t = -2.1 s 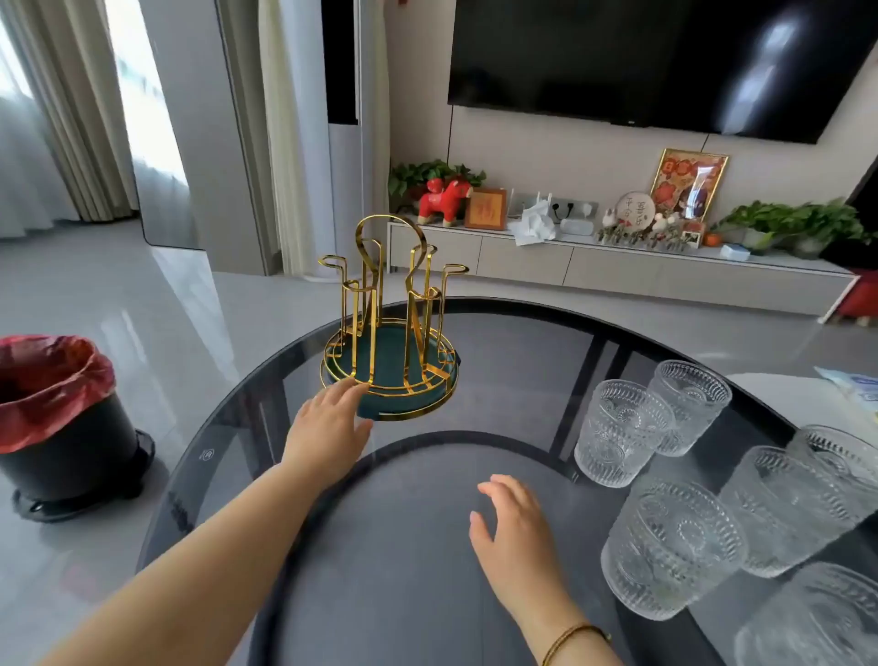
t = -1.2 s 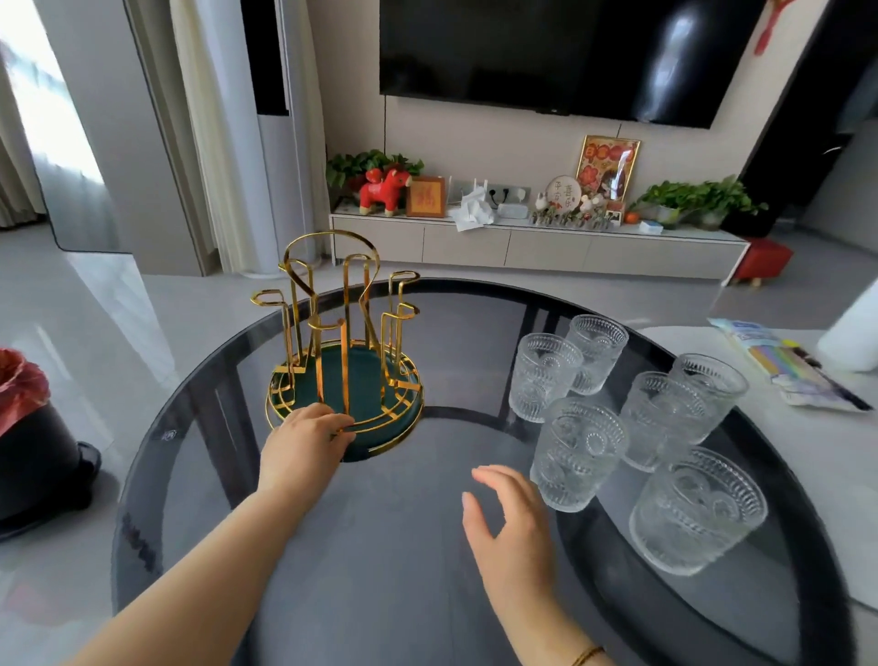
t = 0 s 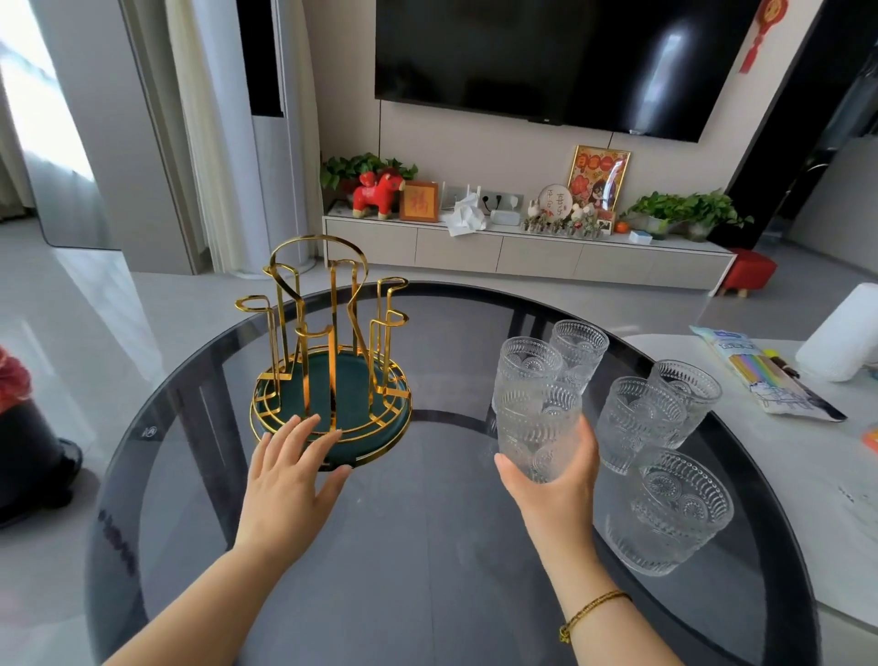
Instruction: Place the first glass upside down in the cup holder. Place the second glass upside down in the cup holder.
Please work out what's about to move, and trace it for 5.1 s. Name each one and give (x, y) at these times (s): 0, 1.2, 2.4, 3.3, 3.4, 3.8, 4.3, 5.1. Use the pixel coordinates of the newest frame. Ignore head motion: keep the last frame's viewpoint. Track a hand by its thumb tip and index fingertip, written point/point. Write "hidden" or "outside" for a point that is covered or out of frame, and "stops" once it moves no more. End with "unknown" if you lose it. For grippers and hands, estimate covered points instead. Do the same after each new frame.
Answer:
clear ribbed glass: (538, 431) (319, 335) (313, 370) stops
clear ribbed glass: (527, 368) (527, 368) (527, 368) (527, 368) (527, 368) (527, 368) (524, 375) (505, 358)
left hand: (345, 465)/(336, 426) (263, 449)/(267, 406) (266, 448)/(270, 405) (275, 454)/(271, 410) (274, 463)/(271, 425) (375, 499)/(375, 486) (387, 469)/(368, 419) (384, 474)/(372, 420)
right hand: (493, 457)/(566, 405) (292, 352)/(287, 281) (264, 382)/(269, 280) (275, 368)/(292, 251) (309, 372)/(316, 251) (496, 390)/(540, 346) (485, 398)/(560, 386) (472, 392)/(528, 347)

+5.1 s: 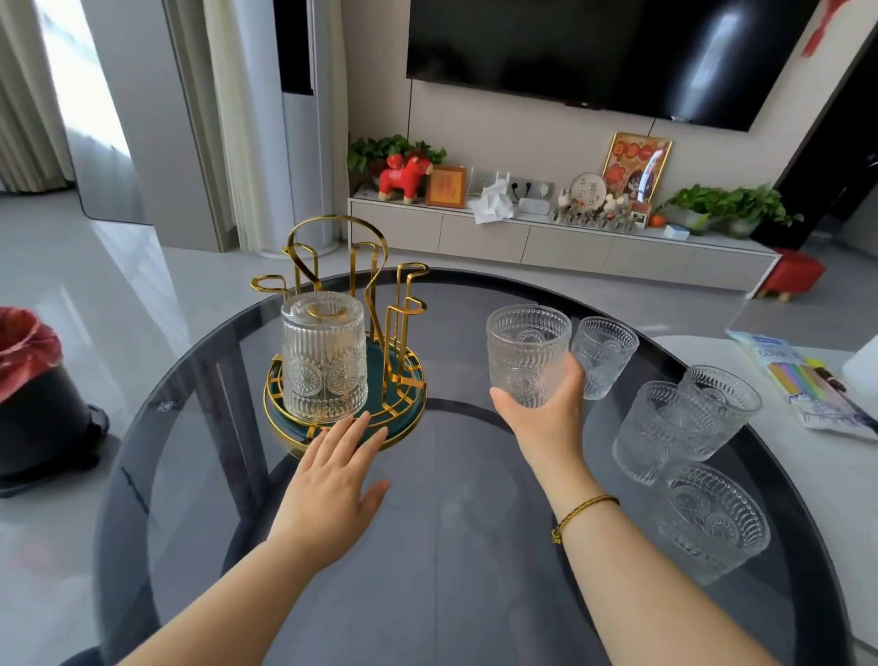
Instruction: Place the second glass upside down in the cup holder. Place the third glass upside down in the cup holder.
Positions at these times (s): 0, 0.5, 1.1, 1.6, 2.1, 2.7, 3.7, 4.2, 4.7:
clear ribbed glass: (528, 354) (445, 307) (377, 293) (381, 309) (385, 331) (390, 339) (403, 342) stops
clear ribbed glass: (705, 523) (705, 523) (705, 523) (705, 523) (705, 523) (705, 523) (705, 523) (727, 559) (601, 404)
left hand: (395, 467)/(385, 410) (289, 457)/(268, 402) (291, 452)/(282, 404) (297, 452)/(282, 401) (296, 451)/(281, 400) (297, 452)/(282, 401) (397, 532)/(395, 481) (392, 532)/(392, 486) (322, 486)/(317, 442)
right hand: (491, 388)/(554, 344) (483, 361)/(498, 265) (457, 317)/(419, 248) (396, 322)/(398, 254) (377, 344)/(383, 280) (371, 345)/(373, 277) (650, 572)/(802, 560) (629, 533)/(724, 520) (555, 428)/(636, 369)

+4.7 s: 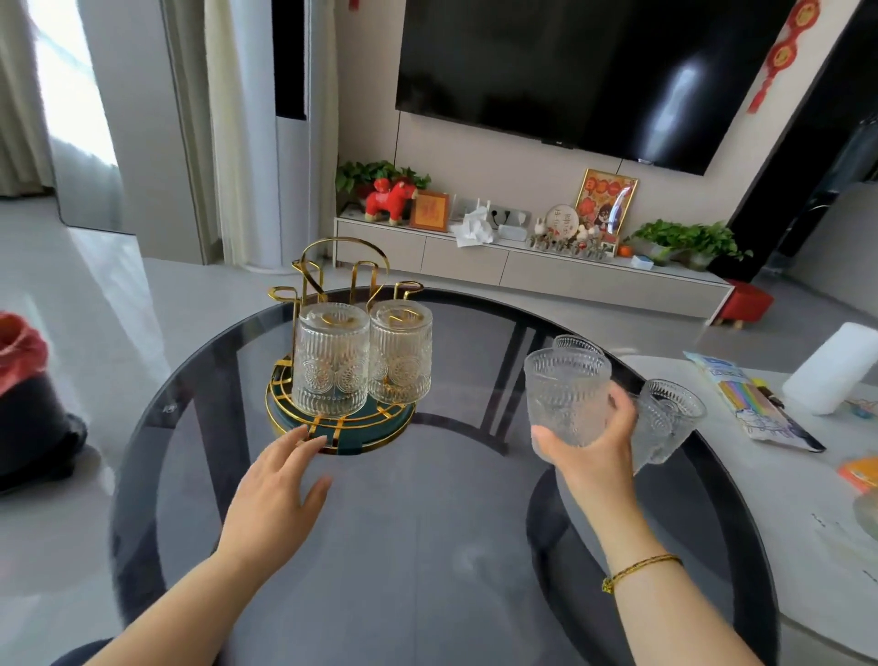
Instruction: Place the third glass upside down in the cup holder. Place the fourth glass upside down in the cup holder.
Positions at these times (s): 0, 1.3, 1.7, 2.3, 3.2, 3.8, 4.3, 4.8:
clear ribbed glass: (568, 401) (409, 291) (400, 299) (405, 297) (411, 303) stops
clear ribbed glass: (645, 431) (645, 431) (645, 431) (645, 431) (645, 431) (623, 431) (616, 387) (570, 300)
left hand: (324, 479)/(319, 441) (315, 412)/(274, 368) (312, 413)/(273, 370) (306, 414)/(271, 371) (367, 500)/(365, 484) (360, 507)/(361, 491) (369, 491)/(369, 481) (319, 471)/(322, 470)
right hand: (531, 427)/(599, 377) (392, 298)/(401, 256) (380, 316)/(386, 276) (375, 307)/(376, 264) (636, 408)/(670, 406) (583, 438)/(647, 443) (583, 405)/(642, 376) (567, 296)/(614, 273)

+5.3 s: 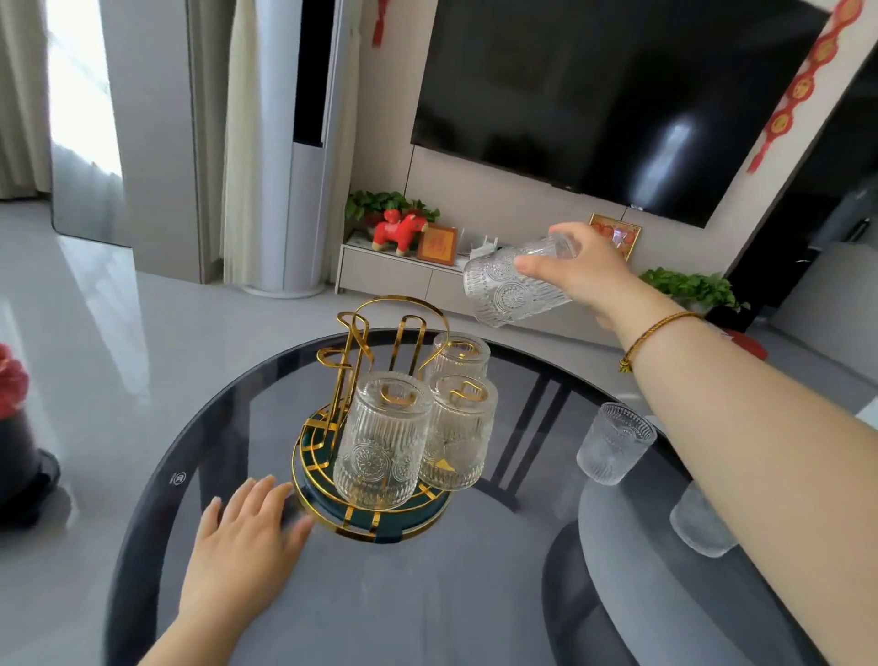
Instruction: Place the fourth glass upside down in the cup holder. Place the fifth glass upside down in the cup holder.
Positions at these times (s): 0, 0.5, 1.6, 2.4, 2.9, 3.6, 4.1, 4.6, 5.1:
clear ribbed glass: (519, 280) (439, 278) (402, 348) stops
clear ribbed glass: (615, 444) (615, 444) (615, 444) (615, 444) (615, 444) (615, 444) (618, 448) (626, 384) (472, 247)
left hand: (316, 503)/(295, 469) (317, 497)/(296, 460) (312, 492)/(297, 453) (310, 499)/(295, 467) (384, 583)/(389, 574) (444, 592)/(413, 591) (400, 614)/(409, 586) (409, 586)/(414, 565) (279, 559)/(258, 535)
right hand: (512, 258)/(544, 224) (420, 268)/(443, 226) (381, 355)/(383, 311) (469, 279)/(465, 283) (729, 449)/(715, 447) (592, 463)/(656, 451) (594, 464)/(628, 443) (619, 405)/(645, 359) (462, 250)/(508, 215)

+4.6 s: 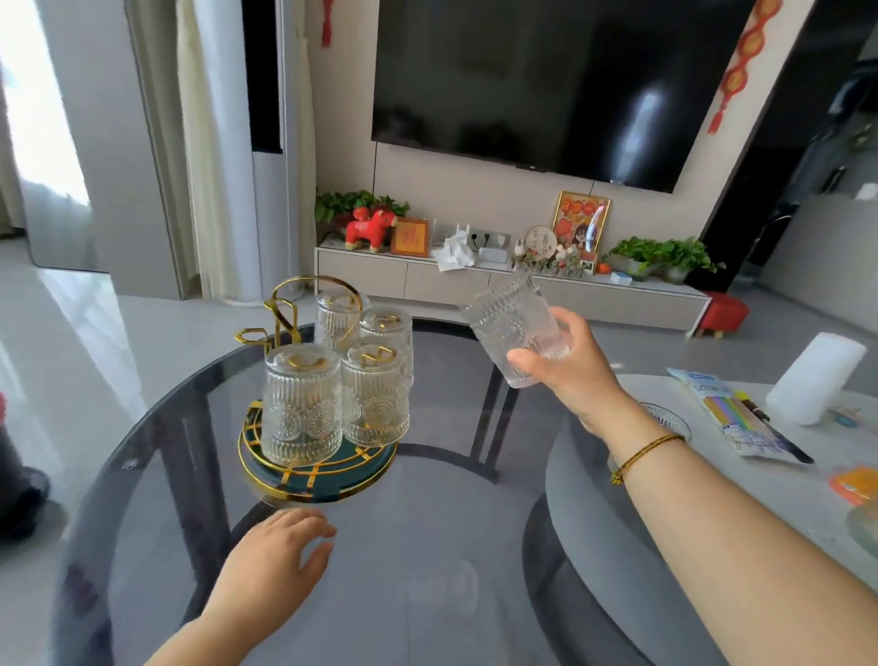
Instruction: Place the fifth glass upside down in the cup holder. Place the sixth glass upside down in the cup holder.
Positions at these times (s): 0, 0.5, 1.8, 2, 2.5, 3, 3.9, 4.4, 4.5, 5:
clear ribbed glass: (517, 331) (364, 222) (262, 327) (270, 337) (268, 338) (271, 329) stops
clear ribbed glass: (658, 428) (658, 428) hidden hidden hidden hidden (651, 444) (633, 438) (624, 431) (489, 358)
left hand: (336, 531)/(345, 515) (204, 513)/(200, 503) (195, 484)/(202, 545) (223, 539)/(197, 555) (220, 578)/(201, 536) (217, 509)/(216, 485) (381, 561)/(374, 527) (387, 551)/(378, 517) (386, 551)/(378, 517) (228, 547)/(231, 533)
right hand: (504, 349)/(536, 308) (345, 224)/(391, 188) (234, 324)/(255, 281) (243, 333)/(264, 293) (231, 322)/(256, 277) (363, 259)/(355, 268) (606, 463)/(675, 455) (596, 455)/(643, 440) (590, 448)/(631, 430) (481, 392)/(516, 334)

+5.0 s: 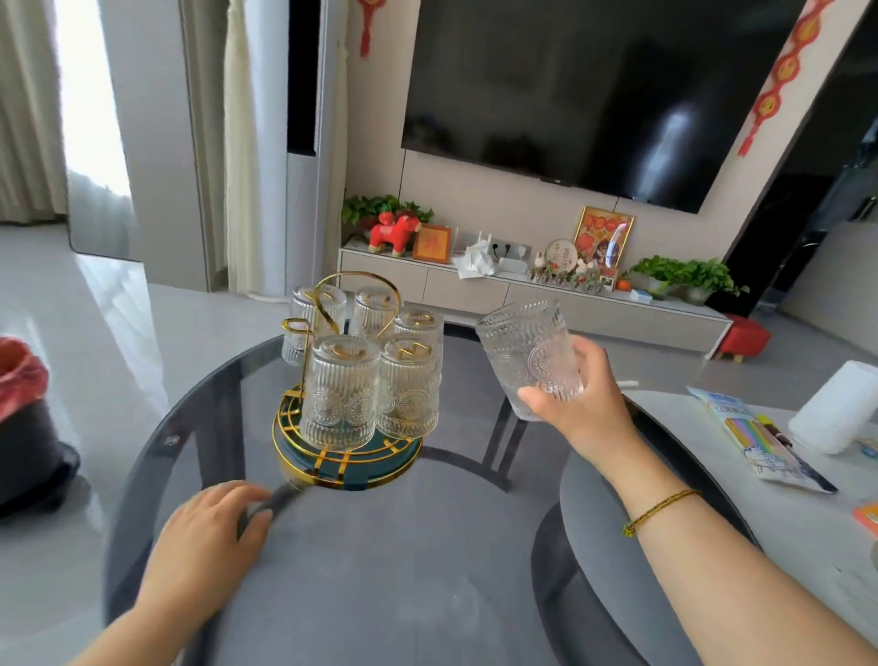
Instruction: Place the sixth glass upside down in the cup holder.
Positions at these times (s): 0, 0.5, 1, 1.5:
clear ribbed glass: (531, 357) (328, 266) (298, 300) (284, 357)
left hand: (264, 524)/(267, 511) (246, 500)/(249, 482) (255, 500)/(254, 480) (256, 498)/(255, 476)
right hand: (518, 391)/(554, 337) (321, 270)/(354, 220) (273, 295)/(286, 245) (271, 360)/(274, 307)

